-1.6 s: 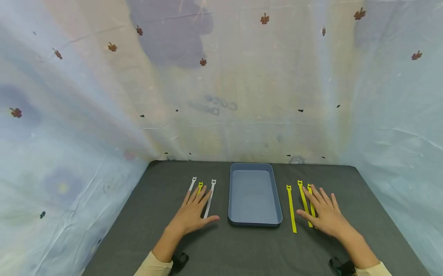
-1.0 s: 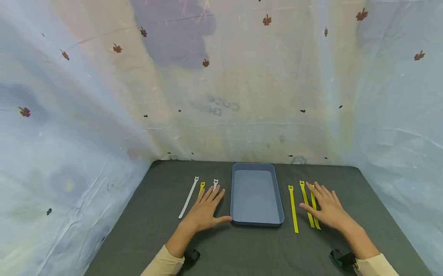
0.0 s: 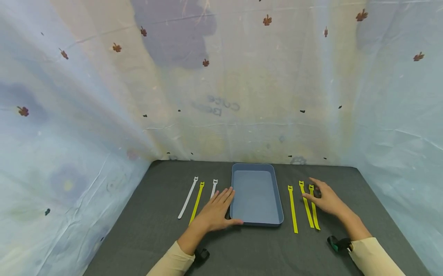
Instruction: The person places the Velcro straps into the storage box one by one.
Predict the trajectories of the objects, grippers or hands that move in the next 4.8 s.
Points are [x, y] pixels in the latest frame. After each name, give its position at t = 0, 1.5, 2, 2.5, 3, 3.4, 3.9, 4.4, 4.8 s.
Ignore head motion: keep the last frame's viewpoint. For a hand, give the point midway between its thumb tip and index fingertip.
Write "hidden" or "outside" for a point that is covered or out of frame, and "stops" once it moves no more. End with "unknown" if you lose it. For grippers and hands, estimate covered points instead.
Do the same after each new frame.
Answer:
yellow Velcro strap: [314, 207] [314, 207] [315, 207] [314, 207] [315, 205] [312, 202] [306, 195] [298, 191] [291, 188]
yellow Velcro strap: [306, 204] [306, 204] [306, 204] [306, 204] [306, 204] [306, 204] [304, 202] [302, 198] [299, 197]
right hand: [305, 188] [311, 190] [312, 190] [312, 188] [313, 183] [310, 178] [303, 173] [297, 172] [290, 172]

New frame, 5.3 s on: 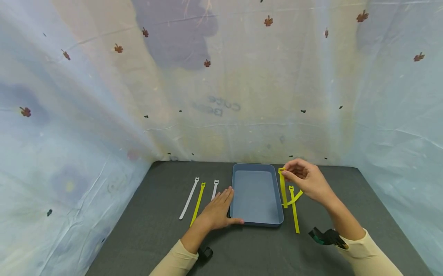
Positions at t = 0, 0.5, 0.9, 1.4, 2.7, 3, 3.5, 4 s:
yellow Velcro strap: [283, 188] [271, 186] [262, 188] [250, 182] [247, 184] [248, 181] [251, 178] [251, 176]
yellow Velcro strap: [295, 199] [285, 196] [281, 199] [273, 198] [251, 216] [250, 217] stops
right hand: [282, 173] [270, 174] [259, 175] [250, 172] [255, 163] [258, 161] [263, 156] [261, 156]

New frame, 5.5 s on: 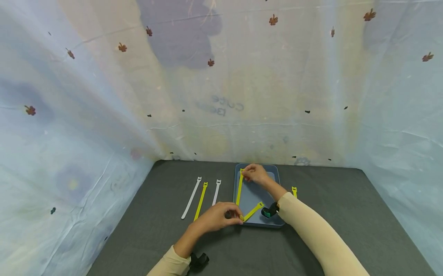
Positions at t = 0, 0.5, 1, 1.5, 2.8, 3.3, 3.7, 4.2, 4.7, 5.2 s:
yellow Velcro strap: [251, 213] [251, 213] [252, 212] [251, 212] [246, 200] [247, 196] [249, 195] [249, 193] [248, 195] [247, 197]
left hand: [241, 224] [240, 224] [242, 225] [242, 225] [242, 210] [244, 204] [245, 202] [245, 200] [246, 210] [248, 212]
right hand: [240, 174] [239, 177] [238, 178] [240, 176] [266, 178] [278, 181] [286, 183] [294, 184] [297, 189] [296, 193]

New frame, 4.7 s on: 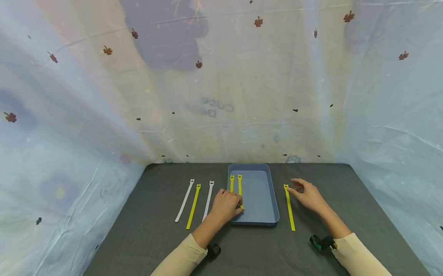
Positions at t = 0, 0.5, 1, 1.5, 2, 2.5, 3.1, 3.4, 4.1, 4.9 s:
yellow Velcro strap: [289, 208] [289, 208] [289, 208] [290, 208] [291, 208] [291, 207] [291, 203] [292, 200] [283, 193] [275, 189]
right hand: [288, 186] [287, 190] [287, 192] [287, 194] [285, 196] [287, 196] [285, 188] [282, 185] [278, 177] [271, 172]

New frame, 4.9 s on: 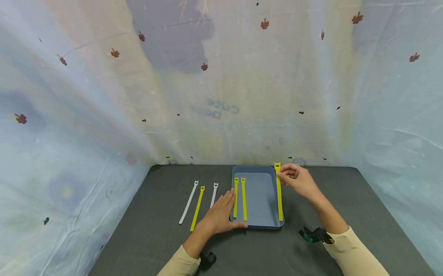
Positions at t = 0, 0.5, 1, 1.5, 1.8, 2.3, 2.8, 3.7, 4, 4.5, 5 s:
yellow Velcro strap: [280, 192] [271, 191] [262, 194] [256, 195] [254, 195] [252, 196] [251, 198] stops
right hand: [276, 175] [270, 175] [261, 178] [253, 179] [251, 180] [249, 182] [248, 184] [247, 186] [248, 186] [249, 186] [252, 186]

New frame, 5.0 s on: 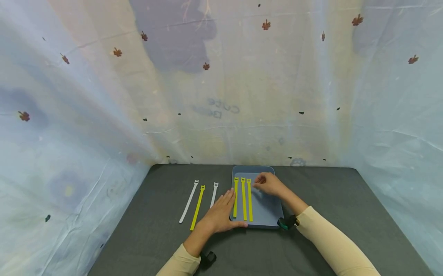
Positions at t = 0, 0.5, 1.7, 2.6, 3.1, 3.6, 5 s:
right hand: [252, 185] [257, 186] [271, 203] [271, 208] unknown

